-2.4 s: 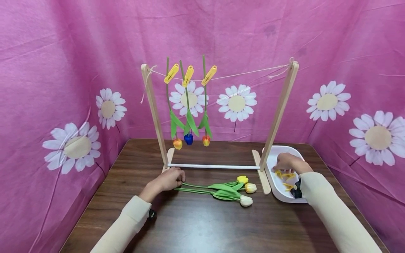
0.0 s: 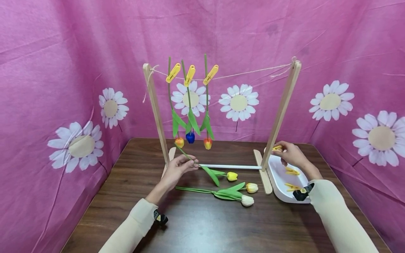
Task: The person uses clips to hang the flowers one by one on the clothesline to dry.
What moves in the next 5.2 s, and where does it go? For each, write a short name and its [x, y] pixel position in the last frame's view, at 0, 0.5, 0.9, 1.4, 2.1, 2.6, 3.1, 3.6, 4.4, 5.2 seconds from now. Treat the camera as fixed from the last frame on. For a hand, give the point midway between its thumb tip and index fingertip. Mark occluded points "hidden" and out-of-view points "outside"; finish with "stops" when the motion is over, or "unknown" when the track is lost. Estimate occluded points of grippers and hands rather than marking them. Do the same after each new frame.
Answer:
yellow tulip: [206, 169] [208, 165] [210, 160] [215, 151] [219, 129] [221, 113] [223, 105] stops
yellow clothespin: [277, 148] [279, 143] [282, 136] [289, 121] [297, 103] [271, 107] [253, 101] [242, 75] [228, 75] [230, 74]
left hand: [198, 161] [206, 161] [210, 156] [218, 146] [225, 124] [228, 108] [231, 101] [228, 97] [228, 95] [226, 94]
right hand: [278, 152] [280, 145] [287, 134] [296, 117] [306, 99] [277, 105] [259, 96] [250, 65] [234, 64] [245, 59]

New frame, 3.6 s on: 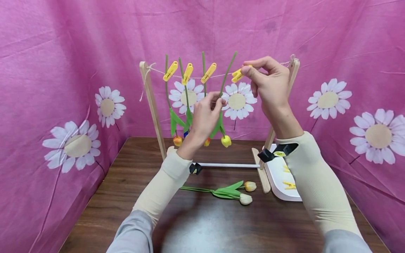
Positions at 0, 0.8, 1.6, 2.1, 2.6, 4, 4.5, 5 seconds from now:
yellow clothespin: [240, 74] [226, 74] stops
left hand: [227, 96] [226, 94] [224, 93] [217, 99] [207, 120] [196, 186] stops
right hand: [249, 63] [232, 62] [243, 57] [268, 71] [294, 94] [290, 163] [292, 171] [292, 171]

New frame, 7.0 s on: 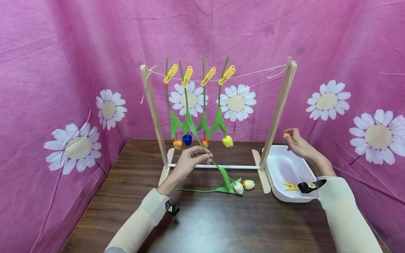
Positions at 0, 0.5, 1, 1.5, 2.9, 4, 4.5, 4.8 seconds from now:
white tulip: [217, 166] [222, 157] [229, 144] [234, 129] [239, 101] stops
yellow clothespin: [287, 136] [285, 121] [291, 110] [282, 102] [250, 67] [246, 72] stops
left hand: [213, 156] [225, 154] [235, 140] [242, 123] [245, 91] [244, 89] [242, 94] [235, 105]
right hand: [291, 134] [289, 121] [296, 105] [291, 97] [259, 57] [251, 61] [267, 65] [275, 76]

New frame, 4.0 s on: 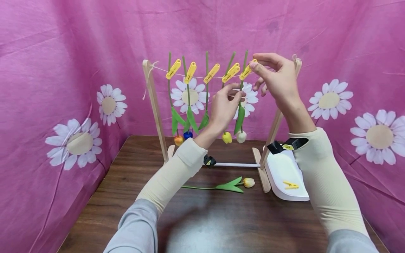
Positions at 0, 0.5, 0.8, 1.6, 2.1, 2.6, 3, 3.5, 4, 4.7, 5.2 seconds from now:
cream and orange tulip: [217, 188] [217, 188] [217, 188] [217, 188] [217, 188] [217, 188] [217, 190] [218, 189] [218, 188] [220, 178] [214, 170]
yellow clothespin: [291, 186] [291, 186] [291, 186] [291, 186] [291, 186] [291, 186] [291, 186] [291, 183] [289, 172] [285, 157] [283, 144]
left hand: [247, 87] [246, 92] [238, 103] [214, 142] [198, 162] [191, 187] [190, 193] [190, 190] [192, 189] [196, 169] [195, 153]
right hand: [256, 58] [273, 62] [280, 74] [302, 117] [293, 148] [291, 173] [293, 183] [293, 181] unknown

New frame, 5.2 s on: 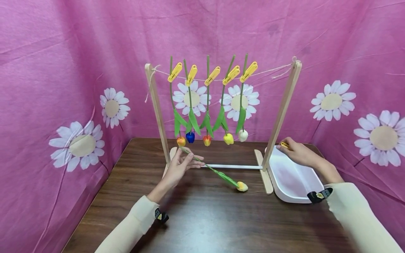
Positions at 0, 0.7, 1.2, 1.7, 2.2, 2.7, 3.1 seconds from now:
cream and orange tulip: [215, 171] [215, 161] [229, 144] [247, 129] [256, 110] [258, 104] [258, 102]
yellow clothespin: [285, 145] [285, 130] [293, 116] [284, 109] [279, 95] [274, 72] [270, 66]
left hand: [197, 155] [218, 153] [237, 141] [257, 122] [267, 103] [268, 96] [268, 94]
right hand: [286, 147] [289, 131] [297, 114] [290, 105] [288, 88] [286, 58] [282, 51]

